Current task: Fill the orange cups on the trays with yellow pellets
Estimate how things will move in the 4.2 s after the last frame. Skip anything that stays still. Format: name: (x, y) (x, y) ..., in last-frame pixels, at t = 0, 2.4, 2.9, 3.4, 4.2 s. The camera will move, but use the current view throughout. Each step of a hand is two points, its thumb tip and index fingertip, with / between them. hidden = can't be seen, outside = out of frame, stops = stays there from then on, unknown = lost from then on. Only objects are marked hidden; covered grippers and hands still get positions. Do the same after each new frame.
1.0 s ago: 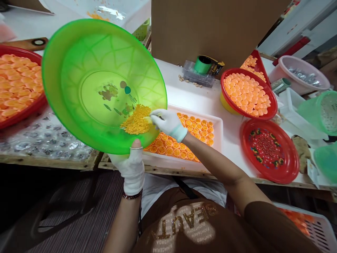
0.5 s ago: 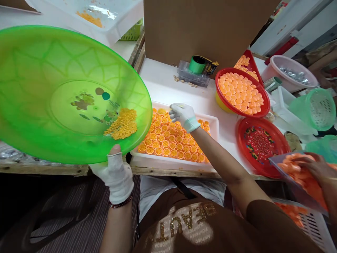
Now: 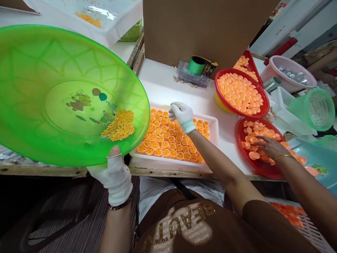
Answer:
large green plastic bowl: (66, 97) (173, 61) (181, 79) (172, 75) (172, 75)
small white spoon: (167, 112) (181, 88) (172, 68) stops
white rectangular tray of orange cups: (175, 139) (175, 139) (177, 140) (174, 141) (92, 102)
left hand: (120, 146)/(99, 144) (160, 73)/(160, 75) (167, 84)/(162, 85) (95, 115)/(105, 119) (101, 166)/(84, 157)
right hand: (172, 105)/(169, 106) (213, 111)/(211, 106) (210, 142)/(213, 145) (215, 144)/(226, 132) (130, 117)/(137, 120)

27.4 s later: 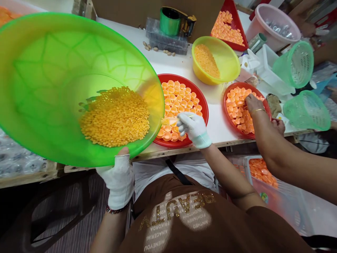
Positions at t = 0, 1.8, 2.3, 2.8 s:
small white spoon: (173, 122) (163, 123) (155, 126) (179, 129)
right hand: (177, 114)/(176, 118) (168, 127)/(162, 127) (160, 118)/(162, 122) (185, 123)/(182, 126)

